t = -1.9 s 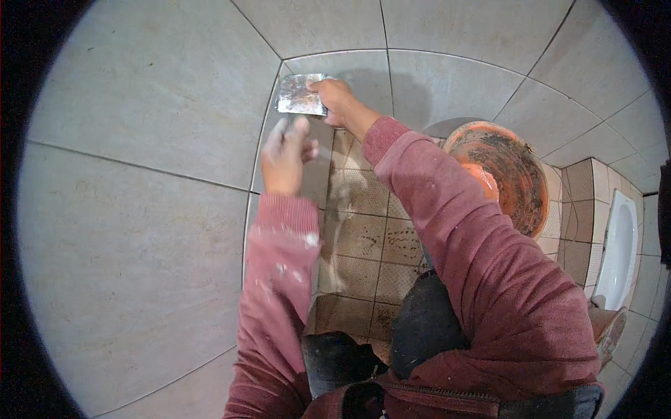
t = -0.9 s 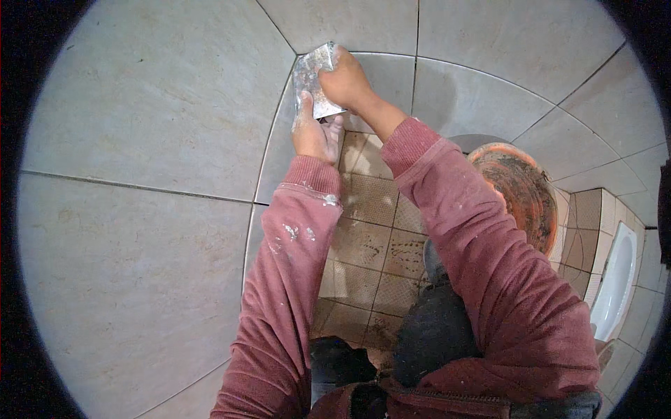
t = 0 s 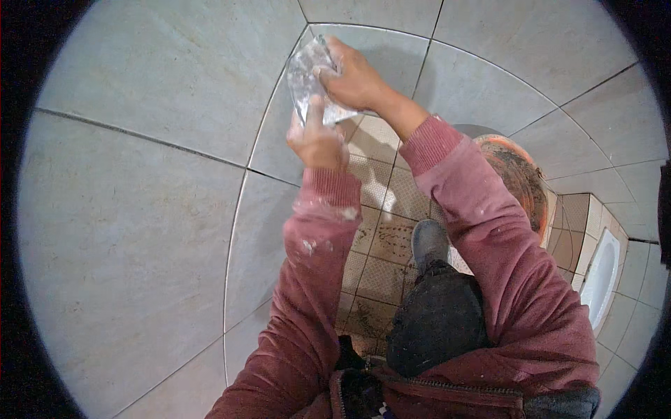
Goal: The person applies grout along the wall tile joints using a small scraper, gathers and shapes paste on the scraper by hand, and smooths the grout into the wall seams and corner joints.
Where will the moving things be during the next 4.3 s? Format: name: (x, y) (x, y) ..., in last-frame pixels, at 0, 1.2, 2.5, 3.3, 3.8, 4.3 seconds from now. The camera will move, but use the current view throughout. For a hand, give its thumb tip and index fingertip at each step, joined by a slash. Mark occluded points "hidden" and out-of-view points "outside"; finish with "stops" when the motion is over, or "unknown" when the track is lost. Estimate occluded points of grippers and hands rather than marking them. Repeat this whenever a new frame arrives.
small rectangular metal scraper: (316, 81) (297, 145) (299, 113) (297, 200) (391, 129) (313, 77)
left hand: (313, 99)/(314, 93) (285, 158)/(296, 141) (288, 149)/(291, 137) (291, 239)/(275, 225) (321, 128)/(270, 95) (343, 277)/(347, 254)
right hand: (314, 74)/(316, 54) (297, 132)/(297, 113) (293, 111)/(296, 82) (292, 204)/(277, 180) (397, 115)/(399, 99) (313, 73)/(319, 60)

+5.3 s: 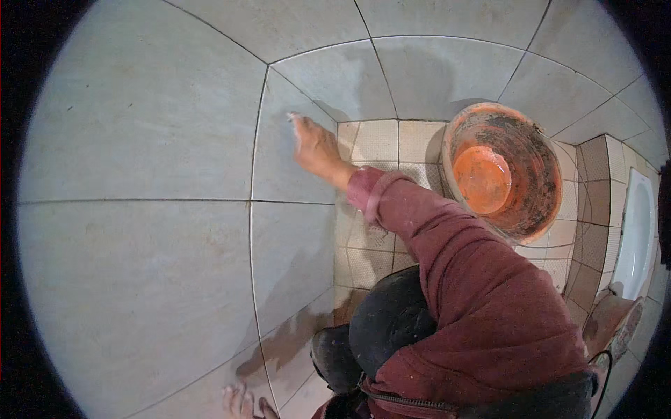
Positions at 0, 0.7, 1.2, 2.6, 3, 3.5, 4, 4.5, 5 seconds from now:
small rectangular metal scraper: (295, 124) (324, 115) (315, 104) (342, 134) (343, 131) (340, 119) (289, 58) (338, 105) (337, 115)
left hand: (265, 399)/(249, 388) (235, 385)/(229, 377) (233, 378)/(230, 370) (224, 375)/(221, 368) (227, 374)/(224, 367) (235, 379)/(225, 367) (270, 293)/(273, 282) (272, 280)/(275, 271) (278, 278)/(282, 266)
right hand: (301, 135)/(297, 118) (327, 127)/(327, 111) (316, 108)/(313, 93) (340, 132)/(340, 126) (336, 124)/(336, 116) (346, 124)/(345, 118) (294, 57)/(302, 55) (344, 112)/(337, 100) (340, 119)/(342, 114)

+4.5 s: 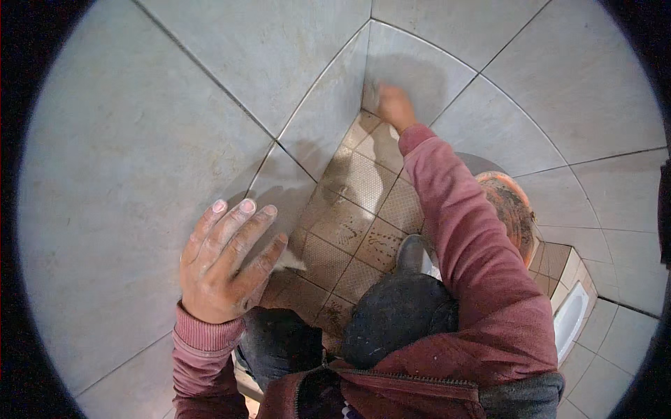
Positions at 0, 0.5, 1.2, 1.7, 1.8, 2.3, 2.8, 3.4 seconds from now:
small rectangular metal scraper: (377, 94) (367, 102) (414, 7) (384, 55) (371, 62) (307, 169) (209, 371) (327, 340)
left hand: (267, 252)/(276, 244) (268, 251)/(280, 238) (267, 250)/(279, 238) (271, 252)/(281, 237) (269, 254)/(281, 236) (239, 347)/(242, 346) outside/(162, 415) unknown
right hand: (378, 104)/(379, 90) (367, 108)/(371, 104) outside (385, 64)/(391, 58) (360, 72)/(369, 64) (310, 161)/(315, 141) (242, 377)/(209, 379) (354, 350)/(345, 339)

